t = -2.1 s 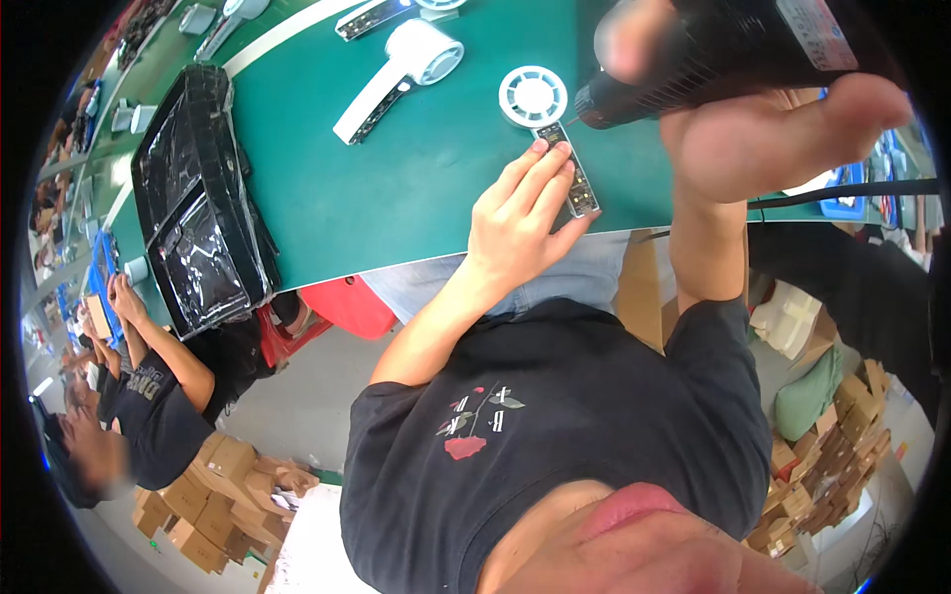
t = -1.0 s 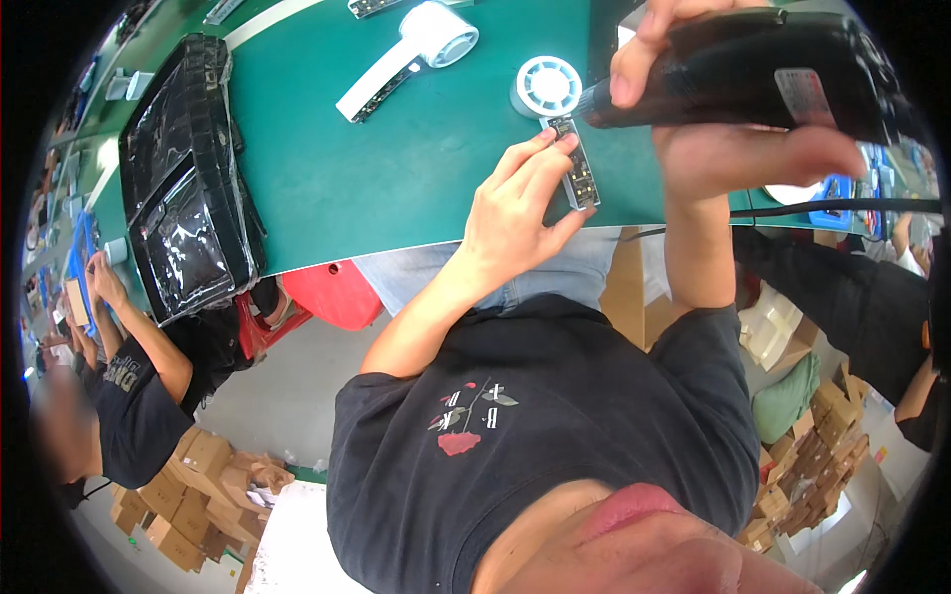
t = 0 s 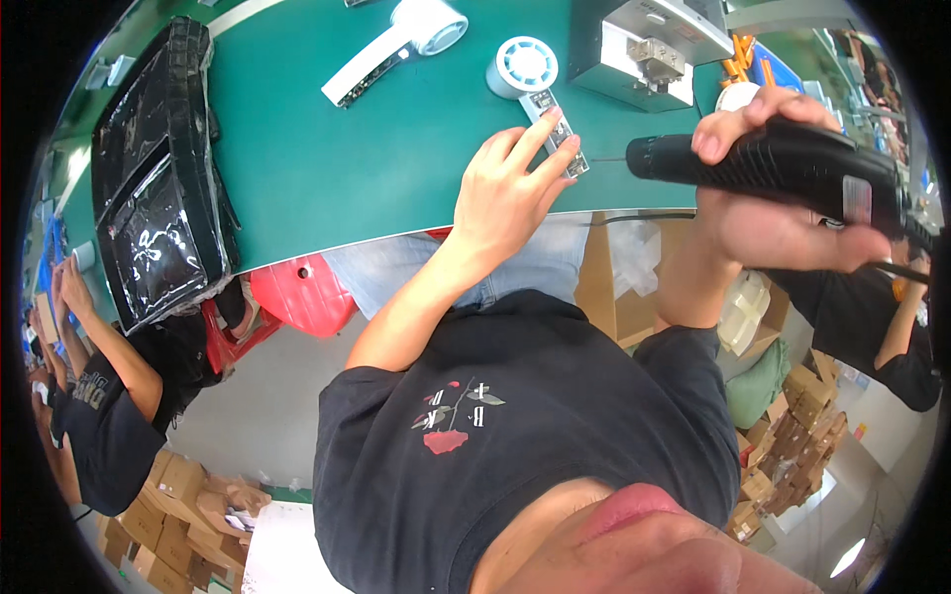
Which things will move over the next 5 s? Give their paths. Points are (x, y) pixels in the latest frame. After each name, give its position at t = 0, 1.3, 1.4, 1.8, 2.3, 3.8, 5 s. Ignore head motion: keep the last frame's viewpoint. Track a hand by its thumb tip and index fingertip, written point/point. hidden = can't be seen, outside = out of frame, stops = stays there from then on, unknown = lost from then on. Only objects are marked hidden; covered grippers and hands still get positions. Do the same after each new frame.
black electric screwdriver: (773, 166) (736, 225) (734, 224) (788, 63) (788, 56) (756, 164) (751, 176)
right hand: (878, 279)/(782, 85) (785, 381)/(723, 172) (808, 369)/(733, 159) unknown

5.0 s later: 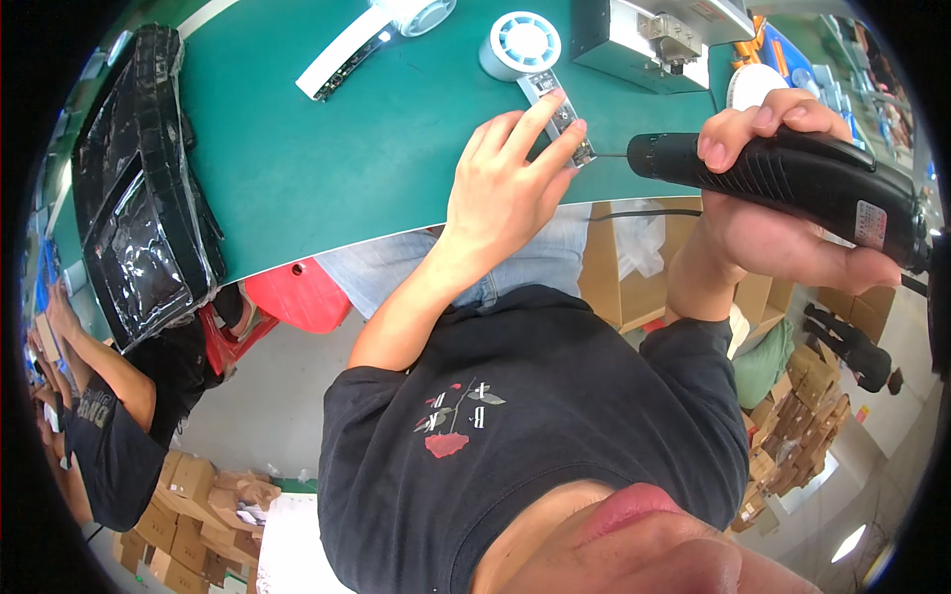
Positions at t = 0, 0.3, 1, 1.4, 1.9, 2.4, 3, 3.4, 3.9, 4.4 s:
black electric screwdriver: (780, 178) (775, 172) (774, 195) (771, 199) (774, 210) (827, 56) (756, 24) (716, 7) (705, 10) (670, 10)
right hand: (881, 324)/(802, 114) (861, 334)/(785, 113) (857, 345)/(797, 147) (850, 350)/(792, 170) (839, 357)/(773, 178) unknown

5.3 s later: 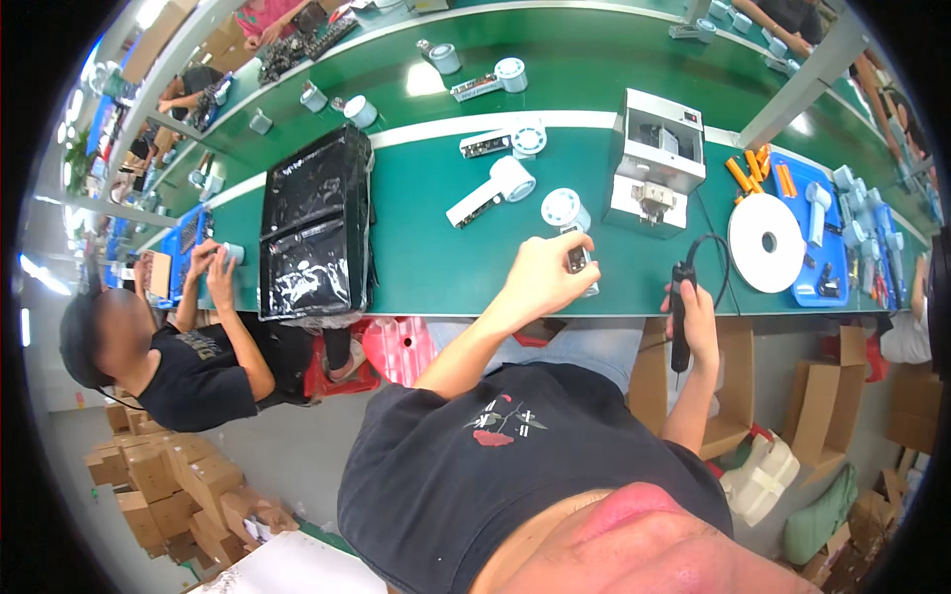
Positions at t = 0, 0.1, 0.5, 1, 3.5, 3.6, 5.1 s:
black electric screwdriver: (681, 316) (685, 318) (679, 312) (678, 313) (689, 311) (688, 312) (728, 153)
light blue handheld fan: (569, 230) (575, 181) (592, 50) (595, 55) hidden hidden hidden
light blue handheld fan: (493, 80) (493, 80) (493, 80) (510, 78) (580, 243) stops
left hand: (589, 261)/(587, 243) (576, 227)/(583, 207) (565, 64)/(570, 66) (504, 83)/(522, 51) (585, 310)/(594, 278) (587, 311)/(596, 278) (606, 305)/(607, 270)
right hand: (685, 278)/(669, 290) (684, 283)/(669, 293) (669, 281)/(662, 295) (672, 275)/(663, 291) (708, 268)/(678, 280) (708, 269)/(678, 281) (800, 154)/(723, 123)

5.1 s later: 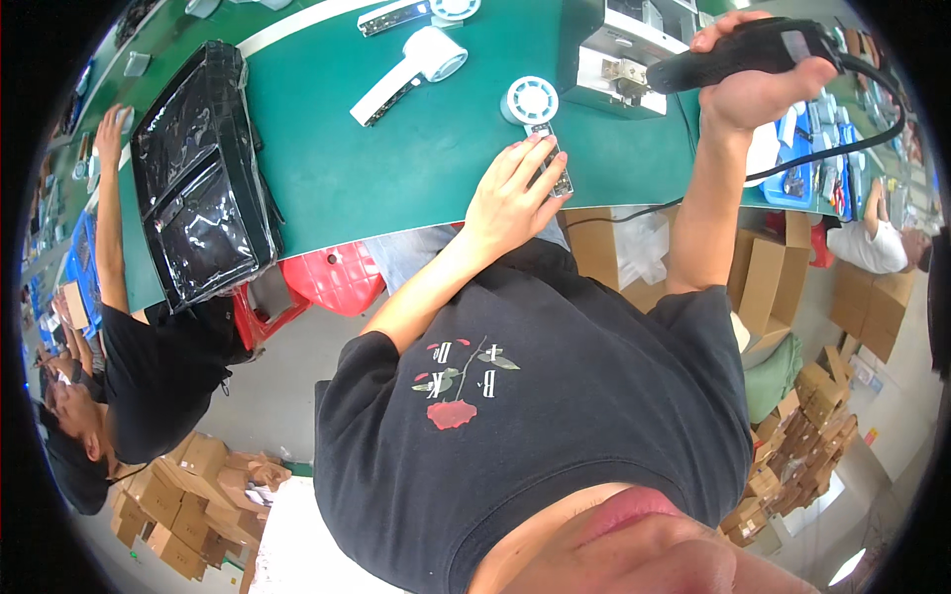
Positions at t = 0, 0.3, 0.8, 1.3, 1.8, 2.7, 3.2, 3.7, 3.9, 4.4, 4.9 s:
black electric screwdriver: (743, 55) (700, 83) (665, 75) (661, 76) (661, 78) (764, 84) (727, 163) (680, 213) (677, 215) (676, 223) (769, 94)
right hand: (840, 101)/(735, 18) (811, 128)/(685, 31) (779, 120)/(653, 26) (782, 126)/(652, 28) (780, 134)/(651, 31) (865, 165)/(760, 41) (826, 254)/(734, 112) (763, 318)/(690, 171) (758, 317)/(687, 171) (731, 338)/(669, 186) (869, 186)/(776, 59)

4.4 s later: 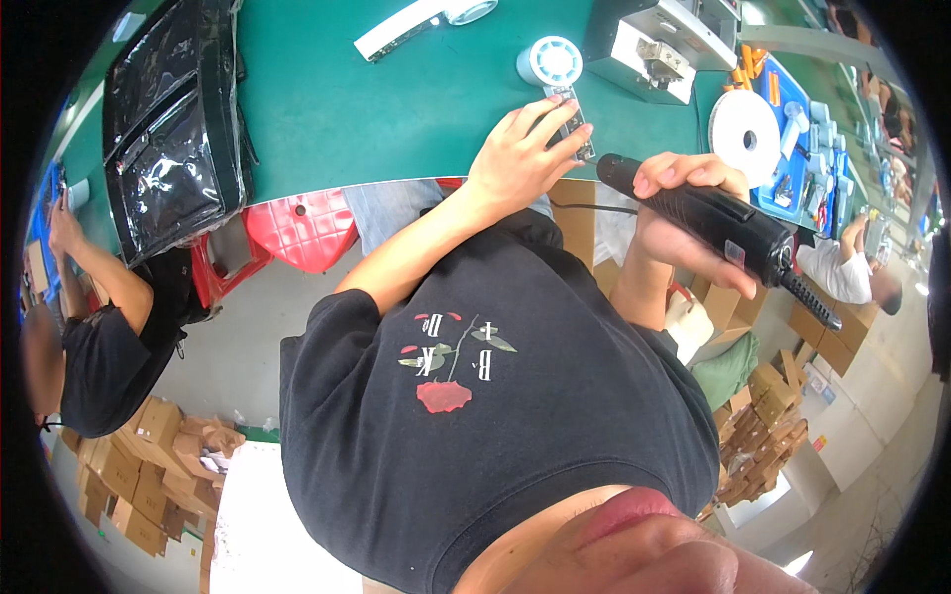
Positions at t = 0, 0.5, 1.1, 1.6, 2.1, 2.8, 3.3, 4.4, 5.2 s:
black electric screwdriver: (701, 211) (799, 111) (738, 180) (725, 182) (718, 201) (779, 95) (705, 81) (677, 103) (670, 163)
left hand: (575, 163)/(586, 131) (570, 160)/(586, 130) (569, 162)/(586, 132) (570, 161)/(586, 132) (568, 161)/(584, 133) (567, 160)/(587, 130) (568, 161)/(589, 130) (571, 162)/(587, 131) (585, 138)/(572, 121)
right hand: (737, 331)/(701, 173) (874, 216)/(814, 84) (813, 279)/(759, 137) (797, 287)/(745, 145) (766, 307)/(720, 165) (859, 176)/(775, 59) (812, 180)/(702, 36) (761, 214)/(642, 57) (724, 145)/(662, 127)

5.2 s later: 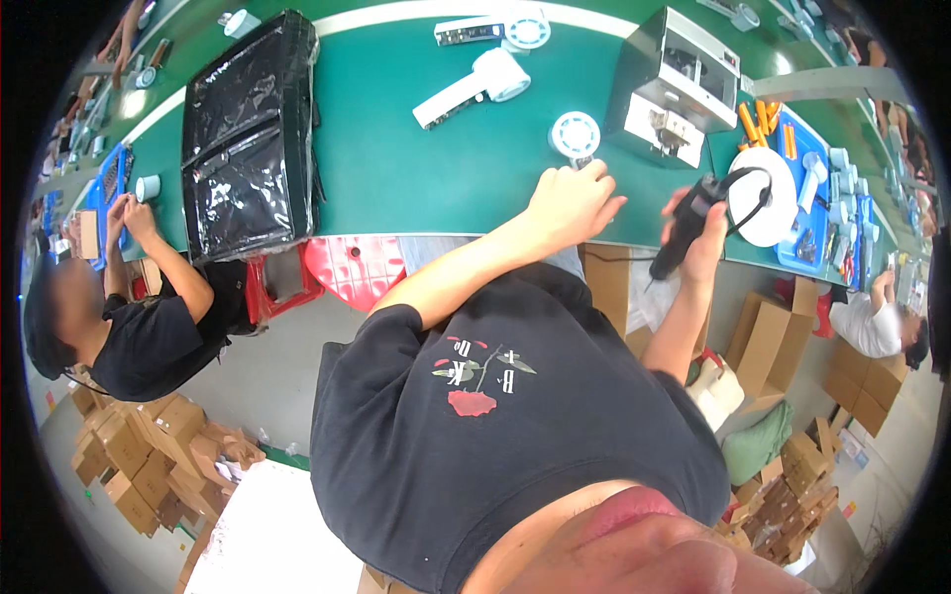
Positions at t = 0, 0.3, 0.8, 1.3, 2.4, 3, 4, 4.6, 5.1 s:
black electric screwdriver: (685, 227) (669, 242) (653, 231) (652, 230) (670, 180) (650, 184) (649, 168) (641, 166) (632, 172)
light blue handheld fan: (580, 159) (606, 35) outside outside stops
light blue handheld fan: (474, 86) (474, 86) (474, 86) (474, 86) (593, 80) (593, 84) (601, 55) (607, 66) (611, 65)
left hand: (611, 206)/(600, 190) (591, 80)/(599, 79) outside (479, 58)/(498, 12) (598, 101)/(586, 54) (569, 109)/(569, 67) (595, 89)/(590, 67) (592, 98)/(592, 72) (535, 32)/outside
right hand: (732, 207)/(680, 194) (705, 215)/(663, 214) (673, 195)/(646, 196) (677, 192)/(646, 195) (732, 161)/(680, 130) (686, 139)/(649, 138) (700, 130)/(650, 121) (685, 122)/(641, 120) (664, 124)/(630, 125)

